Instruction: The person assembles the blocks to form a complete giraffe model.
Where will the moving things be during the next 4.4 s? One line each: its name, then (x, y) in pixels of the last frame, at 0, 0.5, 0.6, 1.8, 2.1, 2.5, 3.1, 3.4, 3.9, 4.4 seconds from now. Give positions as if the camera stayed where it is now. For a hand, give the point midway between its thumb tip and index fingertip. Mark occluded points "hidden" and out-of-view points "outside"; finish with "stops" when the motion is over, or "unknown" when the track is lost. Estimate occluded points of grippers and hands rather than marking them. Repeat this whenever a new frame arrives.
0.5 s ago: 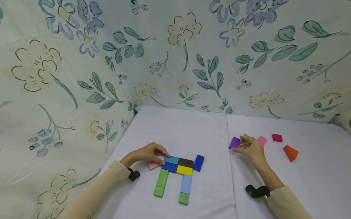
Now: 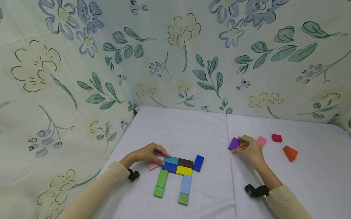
purple block: (234, 144) (231, 145) (229, 146) (219, 148) (213, 148) (208, 148) (203, 149) stops
right hand: (239, 145) (236, 146) (234, 147) (224, 149) (218, 149) (212, 148) (208, 149) stops

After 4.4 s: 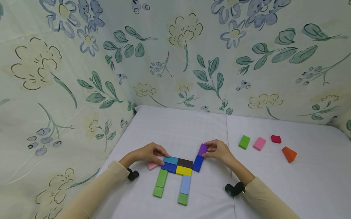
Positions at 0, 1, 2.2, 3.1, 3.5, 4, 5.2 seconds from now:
bright green block: (245, 142) hidden (245, 142) (244, 141) (234, 138) (221, 135) (208, 138)
right hand: (207, 151) (235, 135) (250, 142) (248, 141) (238, 139) (226, 136) (212, 138)

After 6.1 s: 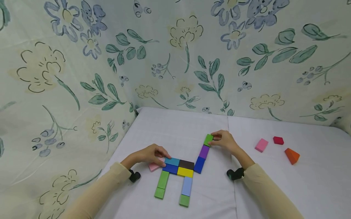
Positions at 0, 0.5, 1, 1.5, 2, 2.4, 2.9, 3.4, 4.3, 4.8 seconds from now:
bright pink block: (262, 145) (262, 145) (262, 145) (262, 145) (262, 145) (262, 144) (262, 143) (257, 141) (228, 130) (219, 129)
right hand: (213, 139) (213, 140) (214, 138) (231, 132) (260, 135) (268, 142) (268, 145) (263, 142) (233, 131) (224, 129)

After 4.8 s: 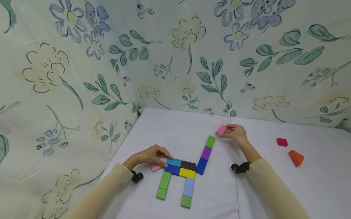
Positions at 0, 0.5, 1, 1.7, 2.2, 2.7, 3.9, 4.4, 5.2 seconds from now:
bright pink block: (221, 130) (217, 130) (216, 131) stops
right hand: (226, 131) (222, 131) (220, 131) (220, 131) (219, 131) (219, 131) (239, 123) (273, 126) (290, 138)

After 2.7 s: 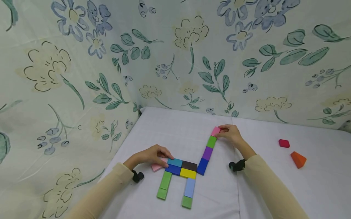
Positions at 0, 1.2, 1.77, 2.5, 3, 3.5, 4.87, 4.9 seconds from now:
small red block: (284, 143) (284, 143) (284, 143) (283, 143) (284, 142) (284, 143) (262, 129) (261, 128)
right hand: (220, 131) (240, 124) (275, 127) (292, 139) (292, 142) (291, 143) (267, 130) (266, 130)

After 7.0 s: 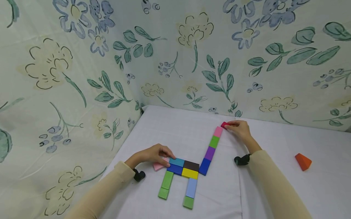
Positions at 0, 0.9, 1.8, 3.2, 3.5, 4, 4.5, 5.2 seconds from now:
right hand: (230, 125) (226, 125) (236, 121) (313, 154) (319, 158) (311, 160) stops

